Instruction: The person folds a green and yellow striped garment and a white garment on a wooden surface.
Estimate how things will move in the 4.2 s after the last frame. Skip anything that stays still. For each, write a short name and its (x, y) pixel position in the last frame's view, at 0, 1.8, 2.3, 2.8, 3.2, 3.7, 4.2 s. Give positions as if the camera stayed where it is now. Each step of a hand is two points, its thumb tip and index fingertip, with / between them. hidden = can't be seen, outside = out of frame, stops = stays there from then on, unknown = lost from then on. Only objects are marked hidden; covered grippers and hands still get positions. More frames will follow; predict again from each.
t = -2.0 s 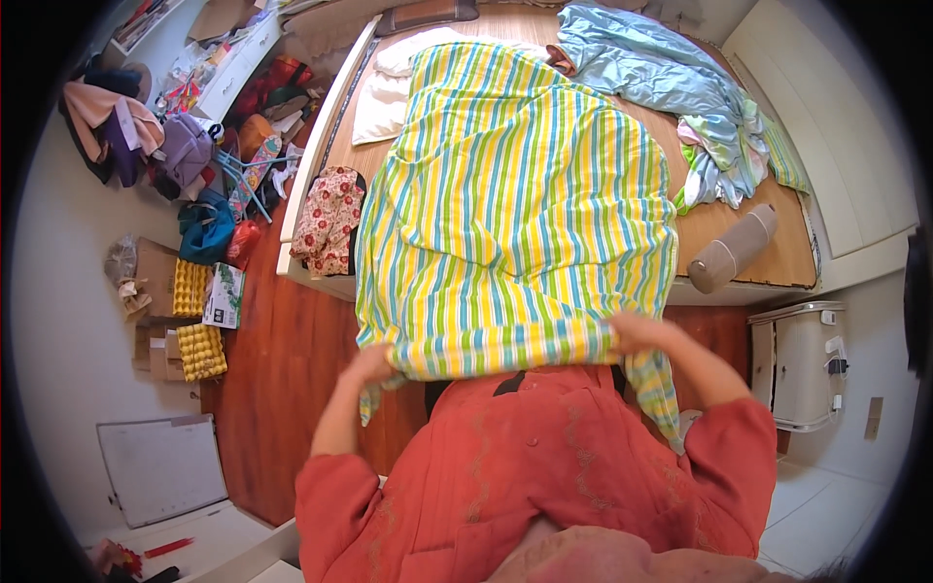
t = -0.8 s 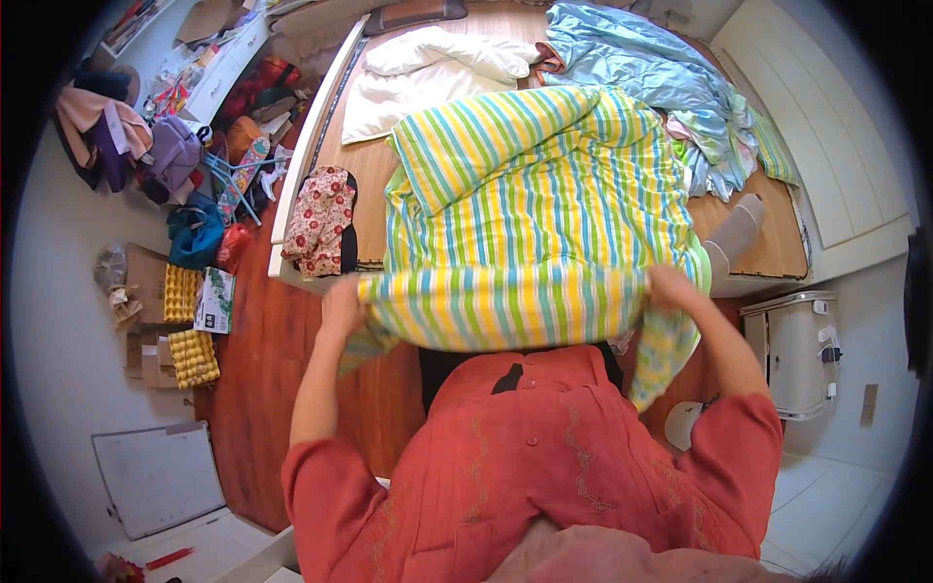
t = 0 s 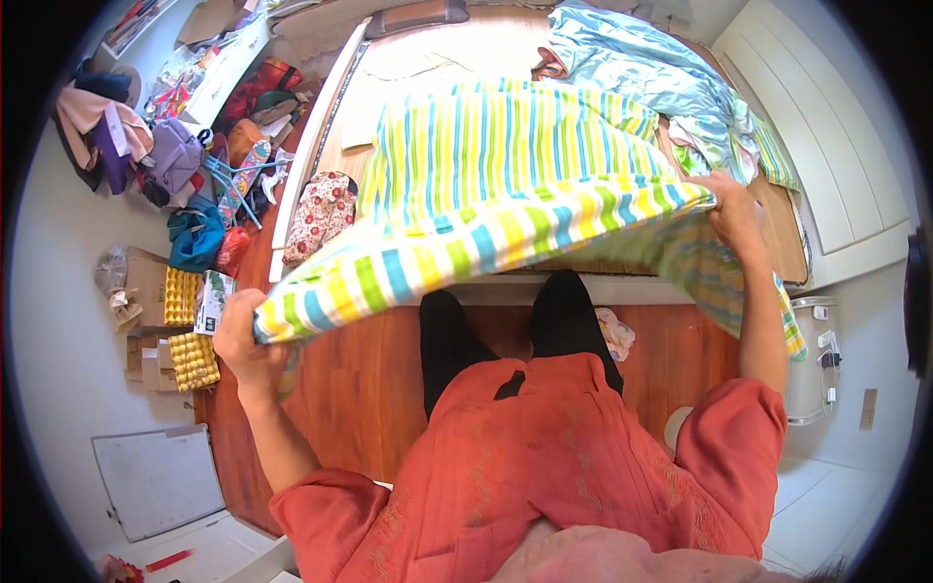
green and yellow striped blanket: (518, 189) (543, 189) (548, 180) (579, 236) (551, 243) (522, 262) (535, 259)
left hand: (281, 310)/(264, 302) (647, 298)/(643, 272) (460, 278)/(462, 279) (456, 217)/(477, 217) (366, 218)/(378, 206) (397, 347)/(395, 333) (397, 237)/(371, 224)
right hand: (714, 203)/(692, 183) (595, 283)/(584, 279) (635, 246)/(632, 247) (699, 362)/(684, 331) (699, 355)/(687, 341) (670, 317)/(671, 311) (654, 290)/(665, 290)

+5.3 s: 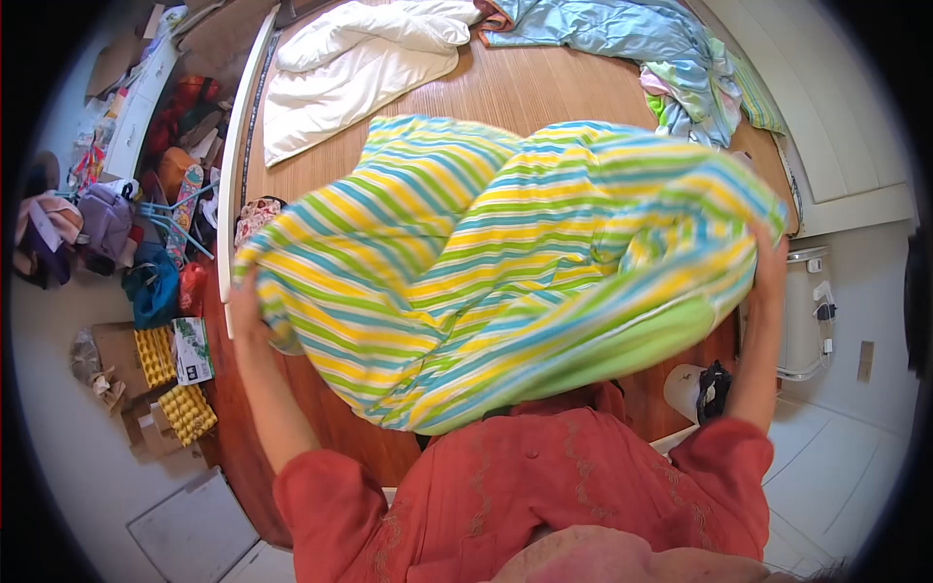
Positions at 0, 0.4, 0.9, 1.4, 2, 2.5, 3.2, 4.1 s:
green and yellow striped blanket: (488, 262) (463, 109) (466, 162) (451, 168) (451, 177) (482, 251) (480, 283) (485, 260)
left hand: (255, 258)/(264, 256) (87, 170)/(87, 190) (366, 267)/(340, 234) (348, 283)/(341, 290) (377, 292)/(359, 267) (449, 372)/(437, 349) (327, 389)/(325, 363) (349, 385)/(361, 376)

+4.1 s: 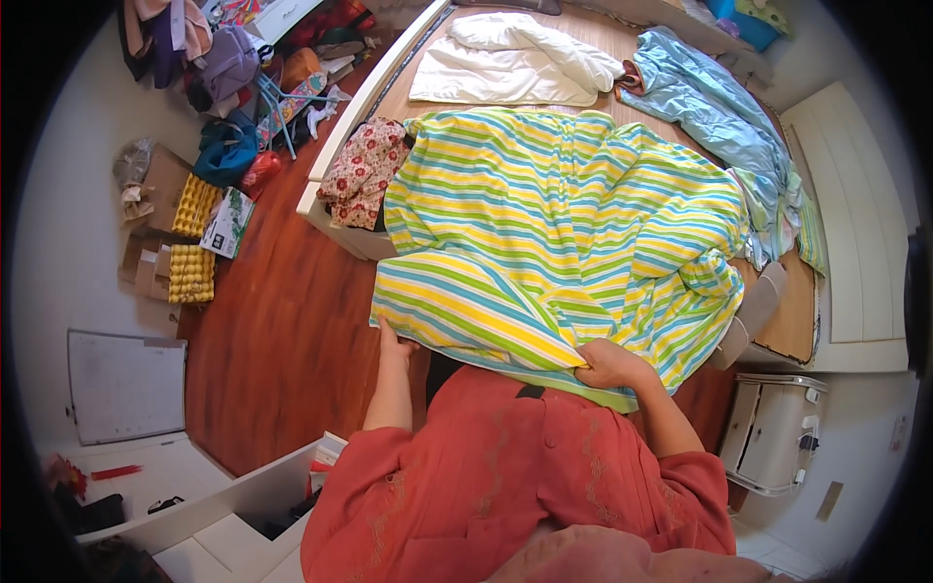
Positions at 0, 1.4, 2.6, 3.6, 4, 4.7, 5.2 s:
green and yellow striped blanket: (561, 248) (553, 237) (545, 237) (585, 263) (592, 254) (611, 265) (631, 266)
left hand: (379, 310)/(390, 312) (204, 233)/(235, 203) (160, 259)/(183, 223) (476, 360)/(466, 351) (468, 361)/(470, 340) (455, 345)/(464, 319) (444, 314)/(453, 284)
right hand: (576, 368)/(578, 363) (494, 384)/(469, 323) (540, 369)/(523, 357) (706, 342)/(704, 351) (720, 298)/(720, 297) (770, 323)/(764, 312) (827, 371)/(824, 356)

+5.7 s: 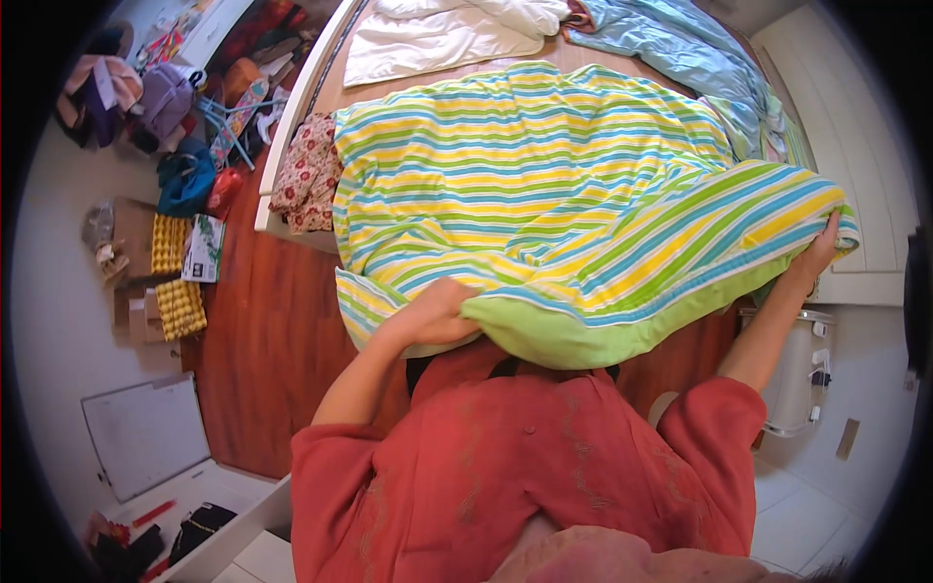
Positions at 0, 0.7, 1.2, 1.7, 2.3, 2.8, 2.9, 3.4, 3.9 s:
green and yellow striped blanket: (554, 211) (511, 198) (504, 194) (552, 210) (569, 215) (591, 237) (586, 261) (583, 272) (530, 276)
left hand: (484, 320)/(476, 313) (359, 207)/(329, 206) (388, 206)/(380, 199) (508, 312)/(508, 312) (487, 246)/(483, 237) (517, 319)/(530, 268) (514, 375)/(531, 315) (403, 338)/(416, 296) (348, 244)/(366, 207)
right hand: (829, 209)/(812, 195) (547, 295)/(543, 282) (540, 295)/(533, 284) (478, 254)/(479, 223) (513, 274)/(520, 266) (586, 244)/(590, 204) (594, 221)/(608, 165) (585, 195)/(569, 181) (652, 220)/(644, 195)

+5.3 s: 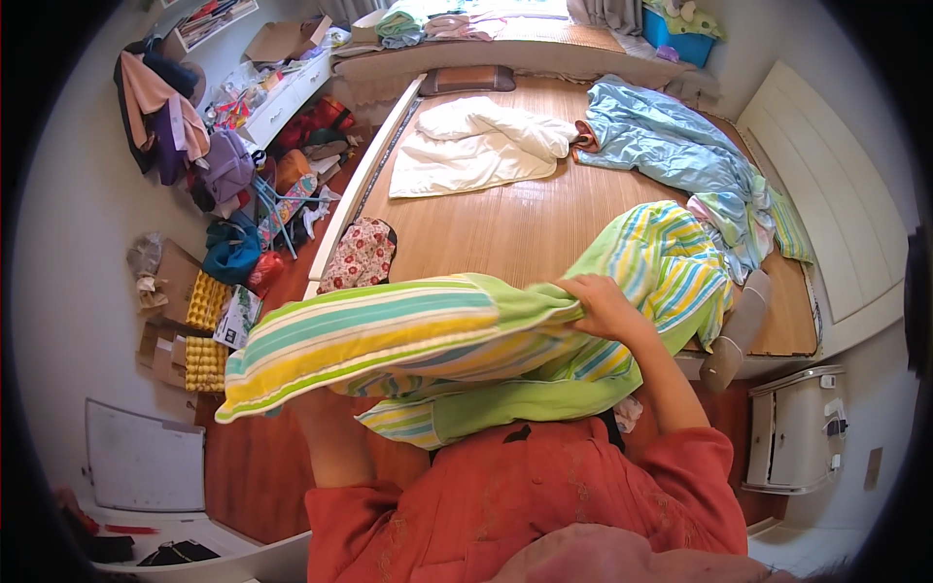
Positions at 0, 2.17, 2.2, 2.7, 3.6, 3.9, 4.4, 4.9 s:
green and yellow striped blanket: (532, 335) (512, 359) (511, 363) (495, 327) (496, 318) (528, 326) (548, 335) (569, 333)
left hand: (283, 367)/(302, 322) (232, 315)/(234, 290) (232, 317)/(235, 292) (290, 325)/(294, 311) (302, 308)/(303, 294) (332, 280)/(348, 274) (444, 316)/(422, 302) (461, 326)/(450, 330)
right hand: (576, 325)/(564, 290) (610, 377)/(594, 344) (606, 375)/(592, 347) (674, 269)/(666, 261) (703, 267)/(699, 247) (691, 281)/(688, 270) (681, 307)/(679, 296) (679, 331)/(675, 317)

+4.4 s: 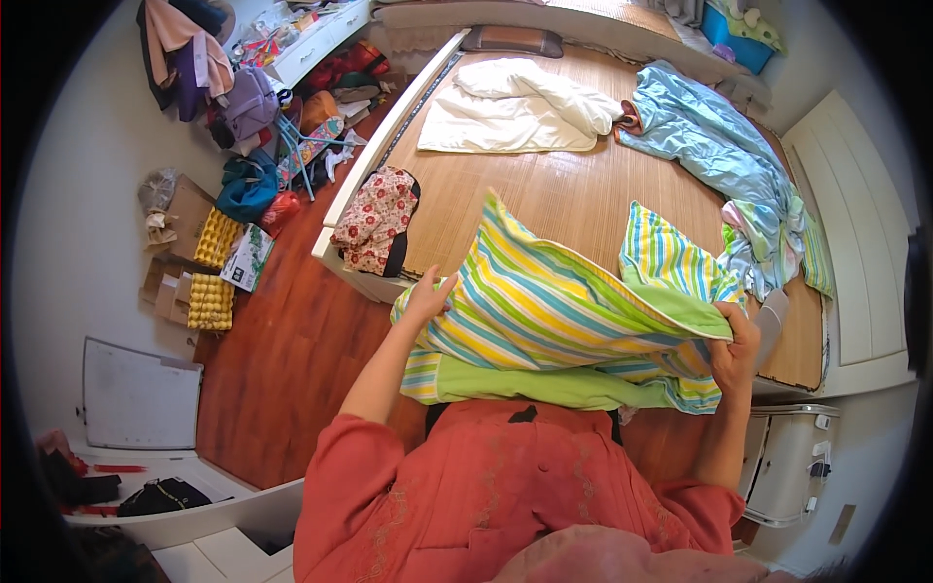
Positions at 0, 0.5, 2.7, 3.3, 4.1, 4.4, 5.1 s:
green and yellow striped blanket: (569, 321) (589, 322) (560, 319) (552, 321) (592, 332) (605, 333) (602, 345)
left hand: (460, 280)/(438, 262) (475, 292)/(464, 295) (323, 253)/(341, 241) (228, 265)/(245, 247) (484, 313)/(470, 250) (519, 358)/(527, 335) (490, 412)/(507, 392)
right hand: (712, 324)/(713, 311) (704, 346)/(703, 331) (722, 310)/(722, 296) (701, 308)/(709, 298) (616, 328)/(627, 321) (611, 353)/(613, 339) (643, 279)/(643, 268)

